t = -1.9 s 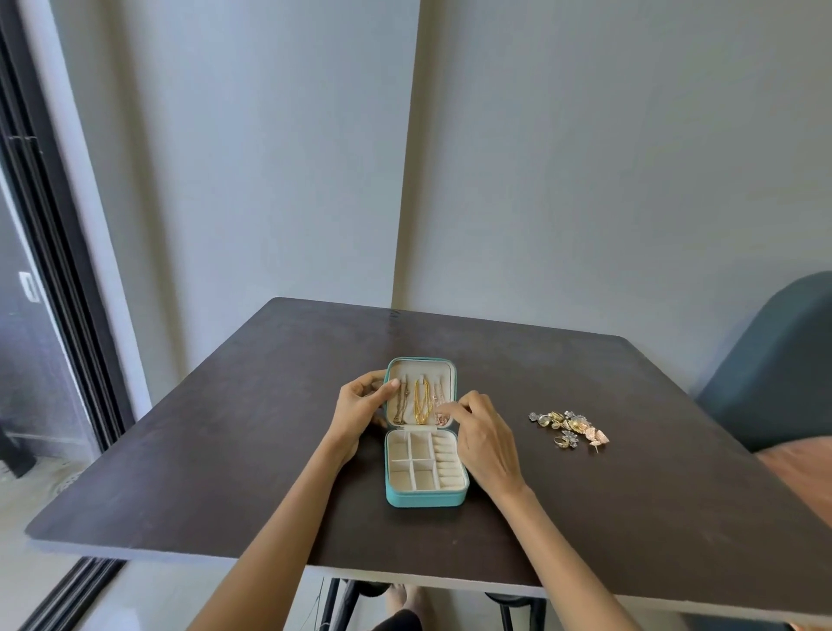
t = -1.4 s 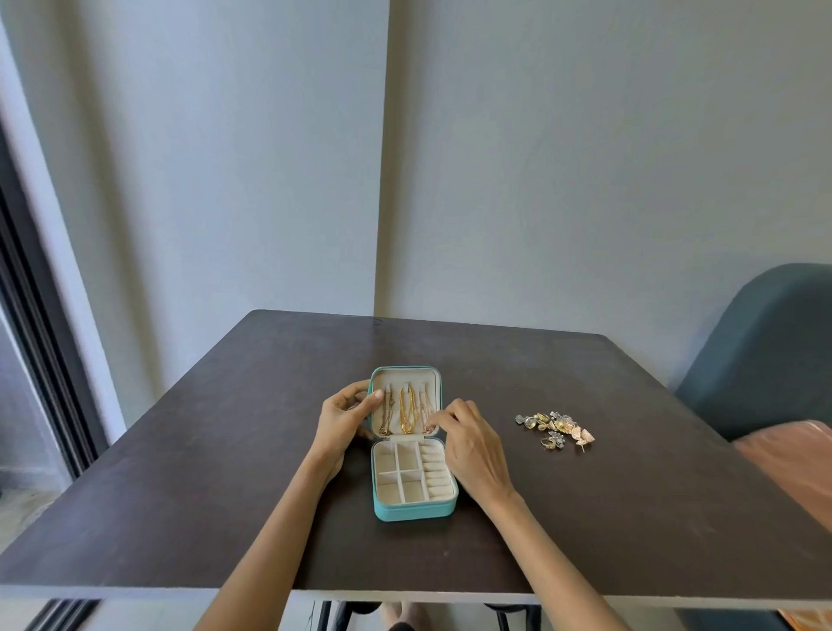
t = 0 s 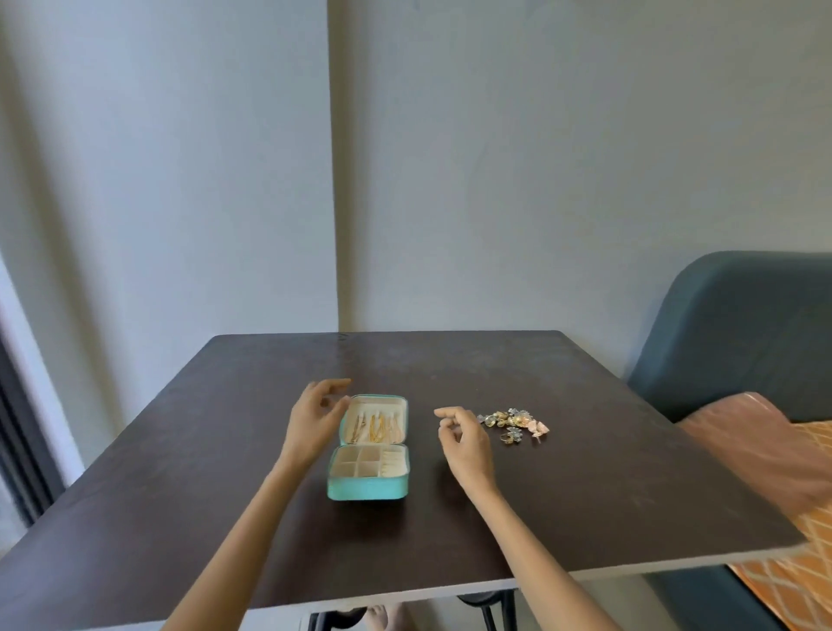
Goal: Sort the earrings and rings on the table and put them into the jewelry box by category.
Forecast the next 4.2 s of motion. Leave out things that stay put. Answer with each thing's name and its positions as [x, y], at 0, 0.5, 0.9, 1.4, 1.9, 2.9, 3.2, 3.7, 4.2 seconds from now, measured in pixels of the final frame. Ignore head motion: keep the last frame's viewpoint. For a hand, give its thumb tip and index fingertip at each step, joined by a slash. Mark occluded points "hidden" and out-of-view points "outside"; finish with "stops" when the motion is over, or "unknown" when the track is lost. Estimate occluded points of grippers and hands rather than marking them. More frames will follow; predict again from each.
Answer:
rose gold earring: [524, 422] hidden hidden hidden hidden [526, 418] [539, 418] [523, 397] [371, 416]
rose gold earring: [538, 428] [538, 428] [543, 426] [538, 424] [556, 420] [548, 427] [555, 425] [531, 407] [398, 407]
left hand: [344, 400]/[347, 385] [531, 428]/[541, 418] [525, 420]/[530, 418] [515, 428]/[527, 432] [536, 416]/[529, 411] [521, 423]/[537, 419] [539, 412]/[549, 412] [527, 390]/[529, 388] [374, 400]/[376, 404]
right hand: [445, 431]/[435, 418] [552, 434]/[552, 422] [542, 428]/[537, 420] [540, 429]/[548, 432] [557, 416]/[552, 403] [553, 418]/[544, 414] [558, 414]/[549, 410] [519, 404]/[515, 396] [403, 395]/[396, 383]

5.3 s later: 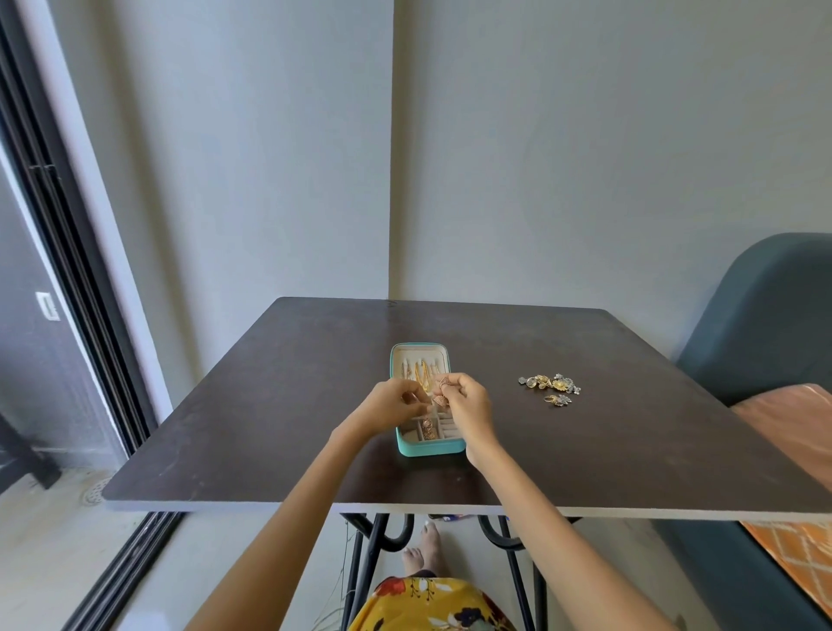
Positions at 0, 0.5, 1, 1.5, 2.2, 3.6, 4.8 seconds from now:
rose gold earring: [439, 397] [439, 414] [438, 430] [435, 427] [434, 425] stops
left hand: [428, 407]/[426, 407] [420, 437]/[430, 409] [421, 437]/[424, 411] [421, 436]/[424, 413] [419, 433]/[427, 416] [539, 393]/[541, 394] [532, 382]/[531, 376]
right hand: [447, 385]/[438, 383] [440, 400]/[436, 394] [441, 404]/[439, 402] [452, 403]/[436, 416] [448, 406]/[433, 419] [558, 402]/[552, 392] [573, 387]/[574, 388]

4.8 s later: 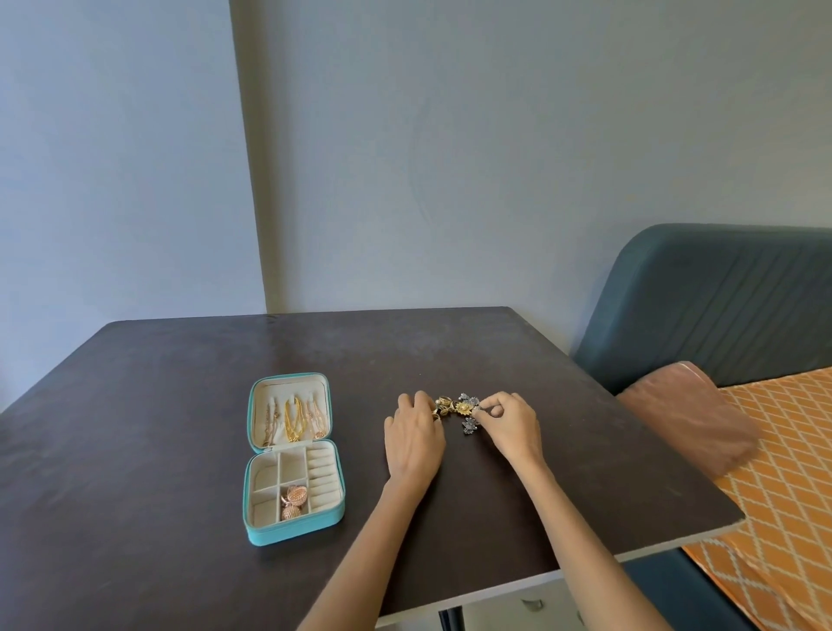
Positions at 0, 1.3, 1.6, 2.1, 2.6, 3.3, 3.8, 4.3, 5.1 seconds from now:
silver dangling hook earring: hidden [500, 424] [472, 420] [468, 417] [473, 423] [474, 417] [465, 421] [466, 412] [461, 428]
left hand: [432, 412]/[430, 404] [482, 411]/[482, 402] [469, 401]/[470, 402] [464, 396]/[470, 416] [468, 411]/[471, 400] [467, 412]/[474, 409] [461, 406]/[464, 397] [458, 398]/[462, 383] [459, 390]/[457, 382]
right hand: [478, 410]/[480, 410] [497, 416]/[500, 424] [472, 409]/[472, 412] [475, 406]/[469, 400] [474, 409]/[471, 416] [484, 405]/[481, 423] [467, 413]/[465, 408] [472, 400]/[465, 393] [461, 406]/[466, 393]

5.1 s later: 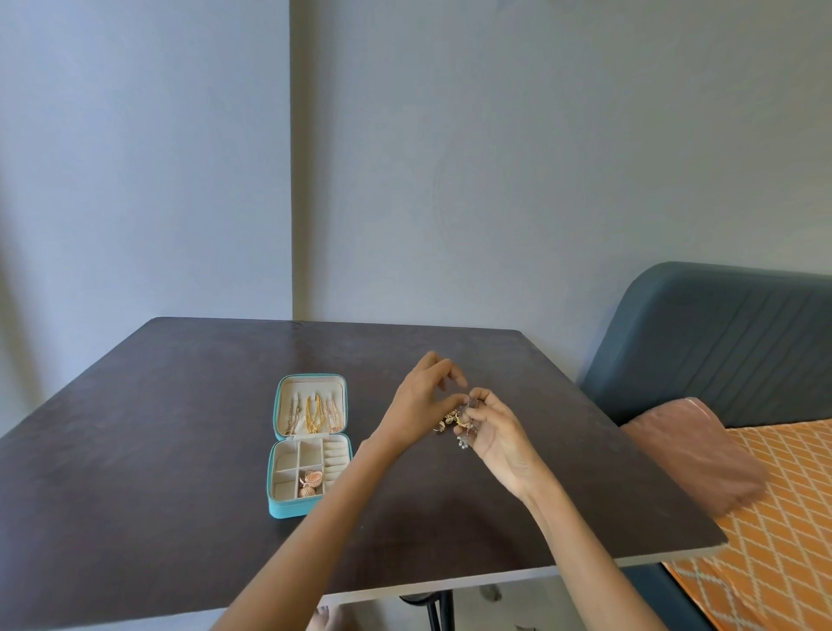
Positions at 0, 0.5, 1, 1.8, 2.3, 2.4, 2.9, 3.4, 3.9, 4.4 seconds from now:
silver dangling hook earring: [463, 431] [459, 431] [452, 403] [448, 421] [430, 416] [430, 418] [425, 421] [438, 417] [430, 416] [384, 403]
silver dangling hook earring: hidden hidden [474, 443] [474, 443] [474, 443] [474, 443] [475, 436] [476, 431] [455, 409] [390, 410]
ornate silver earring: [472, 437] [472, 437] [472, 437] [469, 437] [471, 408] [475, 400] [463, 441] [465, 453] stops
left hand: [463, 397]/[462, 390] [460, 403]/[460, 404] [448, 381]/[455, 376] [449, 397]/[452, 396] [435, 395]/[438, 394] [433, 394]/[436, 393] [424, 394]/[427, 395] [438, 390]/[441, 391] [434, 390]/[437, 390] [391, 369]/[394, 366]
right hand: [464, 411]/[469, 400] [454, 413]/[460, 409] [459, 389]/[452, 384] [475, 433]/[473, 433] [477, 399]/[473, 403] [480, 391]/[474, 393] [468, 440]/[470, 445] [473, 419]/[474, 419] [467, 383]/[461, 387] [415, 364]/[405, 363]

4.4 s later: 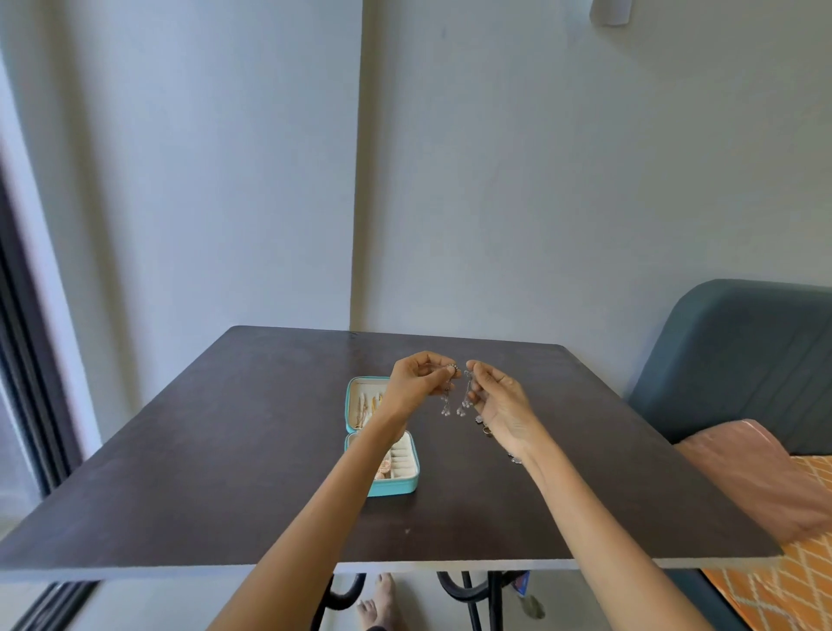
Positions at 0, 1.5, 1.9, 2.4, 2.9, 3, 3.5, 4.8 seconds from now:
silver dangling hook earring: [447, 399] [355, 444] [355, 445] [356, 448] stops
silver dangling hook earring: [464, 398] [379, 429] [359, 432] [359, 445] stops
left hand: [452, 371]/[454, 369] [361, 426]/[360, 424] [355, 434]/[354, 431] [347, 431]/[350, 427] [437, 419]/[445, 413] [467, 430]/[476, 423] [484, 421]/[477, 411] [500, 439]/[504, 417]
right hand: [473, 367]/[464, 367] [391, 401]/[391, 395] [371, 411]/[366, 409] [364, 424]/[355, 424] [478, 421]/[468, 417] [517, 426]/[504, 421] [510, 431]/[512, 426] [522, 426]/[517, 425]

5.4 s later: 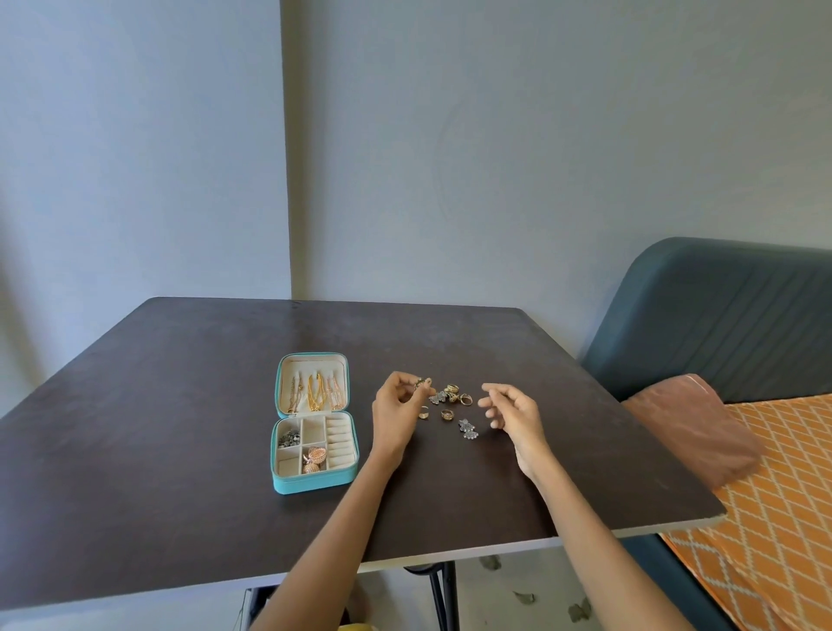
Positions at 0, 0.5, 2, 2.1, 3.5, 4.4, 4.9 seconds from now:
gold bell earring: [424, 388] [420, 391] [417, 411] [418, 410] [312, 419] [314, 429] [312, 430]
gold bell earring: [450, 394] [448, 391] [431, 457] [430, 457] [329, 411] [322, 423] [318, 427]
left hand: [428, 383]/[423, 387] [417, 390]/[423, 378] [415, 408]/[419, 398] [415, 408]/[417, 399] [310, 416]/[312, 410] [309, 409]/[314, 407] [287, 407]/[301, 402]
right hand: [491, 394]/[481, 390] [449, 395]/[448, 393] [424, 459]/[429, 448] [423, 457]/[426, 450] [328, 390]/[318, 389] [334, 403]/[319, 400] [325, 407]/[320, 406]

